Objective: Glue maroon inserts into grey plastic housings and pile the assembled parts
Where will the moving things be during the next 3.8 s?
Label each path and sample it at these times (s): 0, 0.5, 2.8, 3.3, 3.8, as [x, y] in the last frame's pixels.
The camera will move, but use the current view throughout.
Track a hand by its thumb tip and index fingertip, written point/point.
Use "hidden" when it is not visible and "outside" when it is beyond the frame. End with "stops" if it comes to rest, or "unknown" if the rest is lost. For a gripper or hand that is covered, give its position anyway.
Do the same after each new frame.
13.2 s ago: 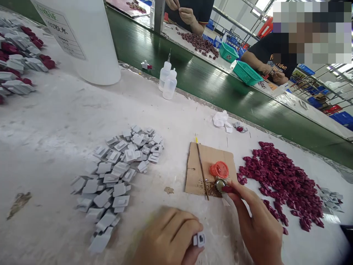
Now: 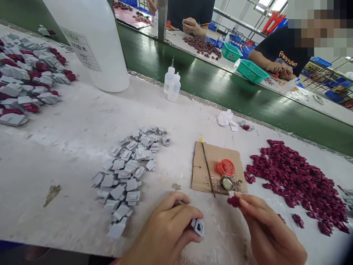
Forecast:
grey plastic housing: [198, 227] [196, 226] [208, 79] [208, 79] hidden
maroon insert: [234, 201] [204, 226] hidden hidden hidden
grey plastic housing: hidden hidden hidden [202, 201] [202, 241]
left hand: [195, 233]/[203, 223] [199, 234]/[202, 226] [171, 152]/[173, 158] [192, 195]/[196, 194] [194, 252]/[212, 236]
right hand: [240, 210]/[236, 206] [212, 239]/[206, 232] unknown

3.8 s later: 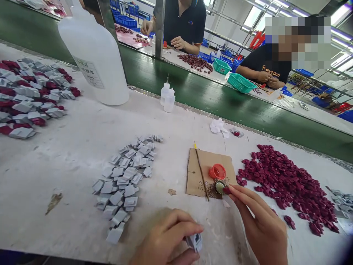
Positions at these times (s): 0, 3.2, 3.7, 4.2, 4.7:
grey plastic housing: [195, 241] hidden [194, 96] [194, 96] hidden
maroon insert: [227, 190] [223, 94] [200, 97] [200, 97] hidden
grey plastic housing: hidden hidden [188, 163] [206, 242] [198, 236]
maroon insert: hidden hidden hidden [233, 190] [225, 190]
left hand: [189, 255]/[204, 237] [208, 113]/[209, 107] [181, 170]/[192, 160] [203, 250]/[210, 237] [198, 240]/[203, 230]

